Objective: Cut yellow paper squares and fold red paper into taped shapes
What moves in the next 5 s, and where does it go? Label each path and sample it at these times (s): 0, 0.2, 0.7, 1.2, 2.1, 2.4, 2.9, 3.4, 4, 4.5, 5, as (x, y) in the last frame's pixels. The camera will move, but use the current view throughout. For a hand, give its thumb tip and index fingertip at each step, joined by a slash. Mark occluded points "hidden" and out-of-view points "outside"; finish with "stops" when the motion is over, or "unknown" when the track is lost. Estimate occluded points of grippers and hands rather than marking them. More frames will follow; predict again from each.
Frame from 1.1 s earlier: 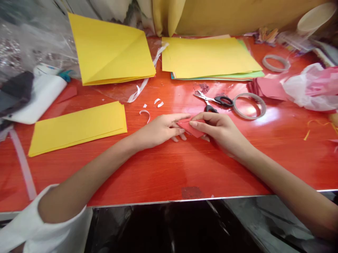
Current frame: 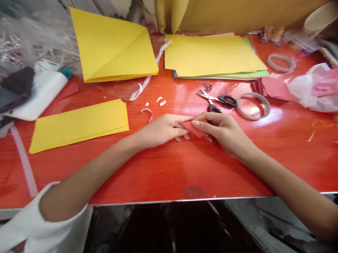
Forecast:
folded red paper piece: (194, 129) (194, 129) (195, 129) (195, 129) (196, 119) (195, 106) (192, 114) (186, 123) (187, 125) (191, 121) (191, 122)
left hand: (188, 132)/(199, 120) (187, 132)/(198, 120) (190, 129)/(202, 122) (191, 123)/(199, 124) (189, 117)/(196, 119) (184, 104)/(192, 100) (191, 117)/(198, 105) (186, 113)/(184, 119) (187, 116)/(187, 122) (189, 113)/(188, 117) (189, 113)/(189, 118)
right hand: (192, 122)/(191, 129) (193, 122)/(191, 129) (193, 122)/(191, 128) (192, 123)/(191, 129) (213, 102)/(205, 110) (215, 102)/(207, 111) (203, 114)/(200, 122) (198, 119)/(198, 130) (197, 117)/(199, 130) (195, 120)/(193, 123) (194, 121)/(194, 124)

